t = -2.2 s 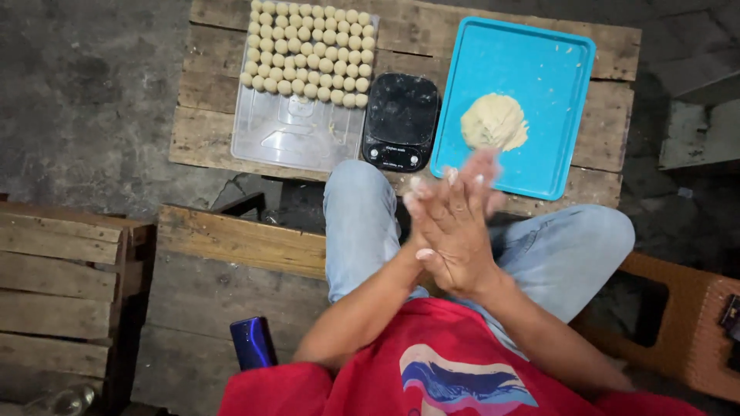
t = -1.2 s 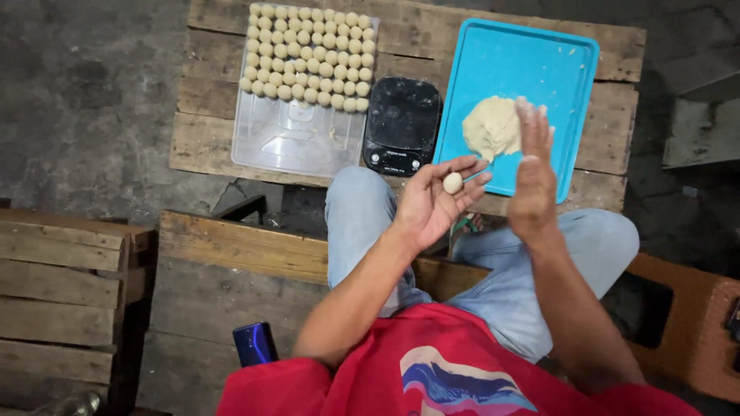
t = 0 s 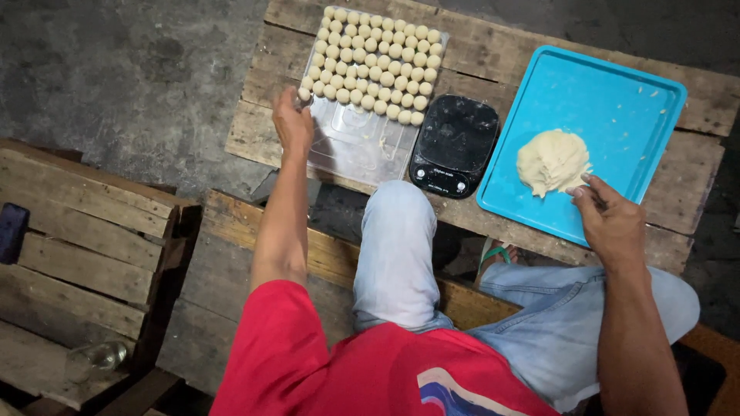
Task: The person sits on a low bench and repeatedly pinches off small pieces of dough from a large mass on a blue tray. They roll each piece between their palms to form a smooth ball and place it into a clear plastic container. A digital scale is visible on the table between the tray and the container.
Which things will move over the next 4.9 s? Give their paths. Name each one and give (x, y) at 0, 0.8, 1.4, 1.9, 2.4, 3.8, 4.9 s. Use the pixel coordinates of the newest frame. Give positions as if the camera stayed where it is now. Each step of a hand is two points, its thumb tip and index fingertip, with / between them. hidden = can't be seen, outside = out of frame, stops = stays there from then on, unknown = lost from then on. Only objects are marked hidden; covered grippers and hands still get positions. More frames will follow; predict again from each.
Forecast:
left hand: (304, 109)/(290, 88) (511, 220)/(514, 216) (509, 215)/(509, 216) (507, 215)/(508, 216) (511, 217)/(520, 203) (534, 197)/(528, 185) (541, 207)/(537, 192)
right hand: (579, 191)/(585, 179) (535, 193)/(569, 192) (531, 184)/(551, 190) (541, 192)/(551, 187) (541, 206)/(543, 202) (541, 208)/(553, 195) (550, 203)/(552, 196)

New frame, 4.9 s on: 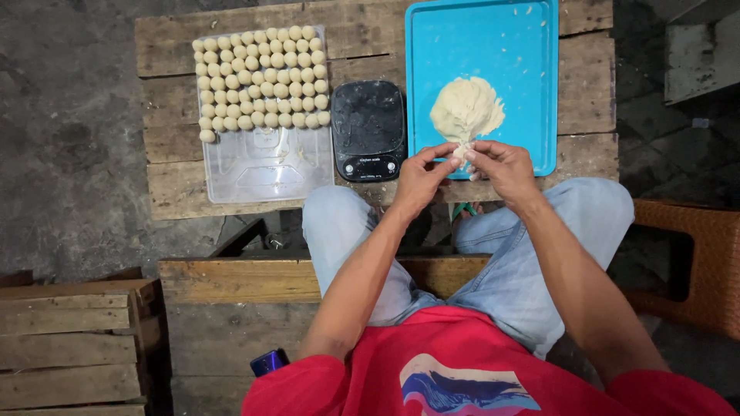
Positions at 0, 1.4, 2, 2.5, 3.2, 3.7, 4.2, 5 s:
small dough ball: (461, 154) (387, 122) (369, 119) (369, 119) (369, 119) (368, 117) (369, 116) (443, 148)
left hand: (459, 161)/(453, 147) (387, 127)/(379, 115) (417, 128)/(416, 108) (465, 132)/(459, 126) (449, 137)/(444, 132) (364, 115)/(367, 111) (372, 119)/(365, 109) (442, 154)/(440, 140)
right hand: (469, 154)/(470, 146) (484, 145)/(489, 138) (485, 148)/(489, 140) (466, 165)/(475, 131) (460, 167)/(468, 126) (470, 154)/(477, 134) (455, 195)/(453, 176) (449, 152)/(449, 145)

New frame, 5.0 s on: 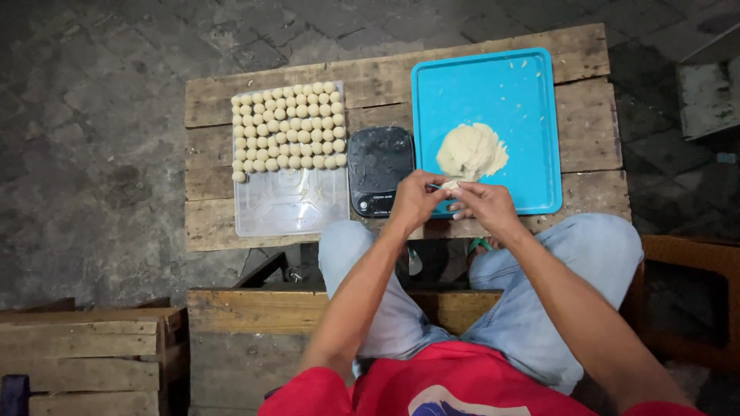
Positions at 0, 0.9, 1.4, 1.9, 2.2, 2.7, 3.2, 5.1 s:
small dough ball: (451, 186) (457, 179) (461, 182) (455, 190) (467, 179) hidden hidden hidden
left hand: (451, 192)/(448, 179) (455, 187)/(450, 173) (455, 176)/(453, 178) (454, 177)/(448, 187) (462, 187)/(457, 186) (458, 175)/(465, 166) (425, 226)/(466, 226) (420, 258)/(441, 231)
right hand: (457, 191)/(457, 184) (460, 189)/(462, 174) (463, 193)/(469, 177) (458, 195)/(465, 179) (472, 183)/(476, 180) (454, 192)/(462, 186) (428, 249)/(427, 207) (426, 272)/(446, 234)

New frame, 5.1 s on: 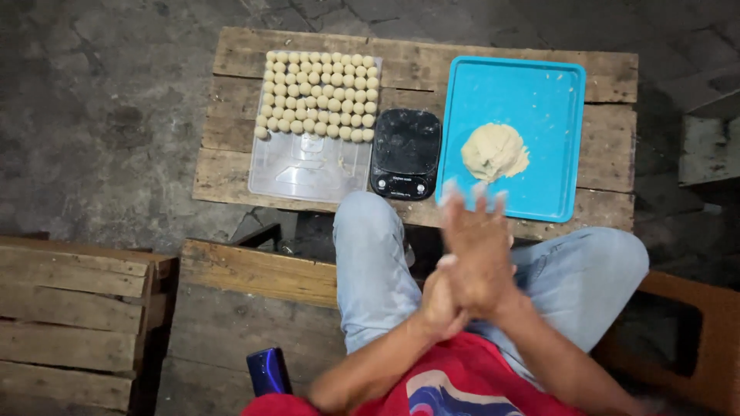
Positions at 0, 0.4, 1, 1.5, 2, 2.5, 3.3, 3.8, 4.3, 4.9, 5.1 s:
small dough ball: hidden hidden hidden hidden (326, 173) (274, 137) stops
small dough ball: hidden hidden hidden hidden hidden hidden hidden hidden (490, 180) (486, 194) (469, 200)
left hand: (443, 238)/(464, 217) (443, 244)/(461, 227) (438, 226)/(455, 220) (454, 234)/(461, 231) (343, 180)/(332, 163) (280, 149)/(264, 137) (398, 160)/(398, 138) (468, 227)/(483, 208) (471, 220)/(487, 207) (481, 213)/(472, 184) (480, 208)/(474, 188)
right hand: (452, 249)/(479, 215) (431, 258)/(434, 204) (430, 258)/(426, 210) (425, 258)/(420, 209) (532, 198)/(524, 177) (507, 193)/(495, 193) (496, 191)/(511, 177) (486, 174)/(485, 162) (485, 186)/(487, 176) (495, 198)/(497, 191) (496, 195)/(496, 181)

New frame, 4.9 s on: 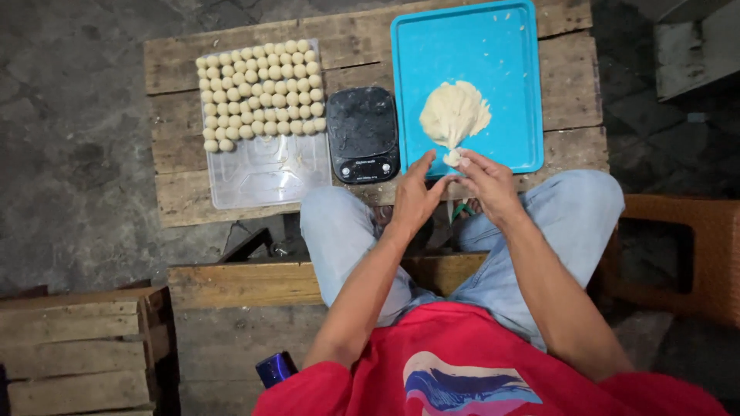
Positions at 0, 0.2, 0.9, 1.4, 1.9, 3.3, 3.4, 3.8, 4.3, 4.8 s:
small dough ball: (452, 158) (436, 168) (377, 124) (373, 125) (373, 125) (400, 133) (425, 151) (444, 171) (442, 161) (432, 166)
left hand: (450, 179)/(435, 152) (448, 174)/(437, 155) (376, 122)/(367, 118) (433, 183)/(439, 176) (431, 180)/(431, 172) (404, 137)/(395, 130) (425, 155)/(415, 145) (437, 175)/(441, 169) (435, 168)/(430, 157) (432, 172)/(429, 164)
right hand: (461, 161)/(463, 153) (459, 159)/(460, 143) (477, 151)/(479, 145) (447, 145)/(464, 137) (429, 168)/(434, 161) (448, 172)/(451, 154) (443, 173)/(446, 152) (447, 172)/(447, 168) (448, 165)/(453, 153) (438, 177)/(440, 165)

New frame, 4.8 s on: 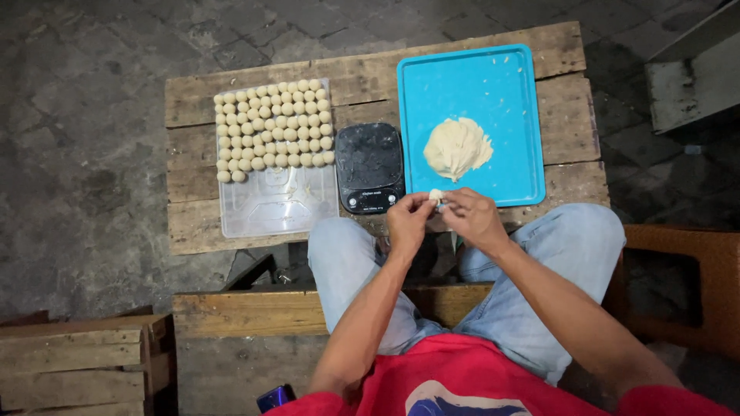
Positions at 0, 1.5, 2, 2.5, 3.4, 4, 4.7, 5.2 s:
small dough ball: (436, 196) hidden hidden hidden hidden (445, 306) (252, 185) (252, 174)
left hand: (435, 203)/(432, 195) (392, 258)/(429, 231) (429, 321)/(459, 288) (401, 353)/(455, 319) (407, 306)/(439, 278) (435, 288)/(445, 286) (267, 194)/(248, 185) (267, 191)/(249, 184)
right hand: (441, 208)/(444, 196) (390, 348)/(373, 291) (418, 410)/(396, 353) outside/(425, 371) (401, 386)/(388, 333) (453, 274)/(459, 235) (453, 261)/(450, 251) (451, 263)/(449, 257)

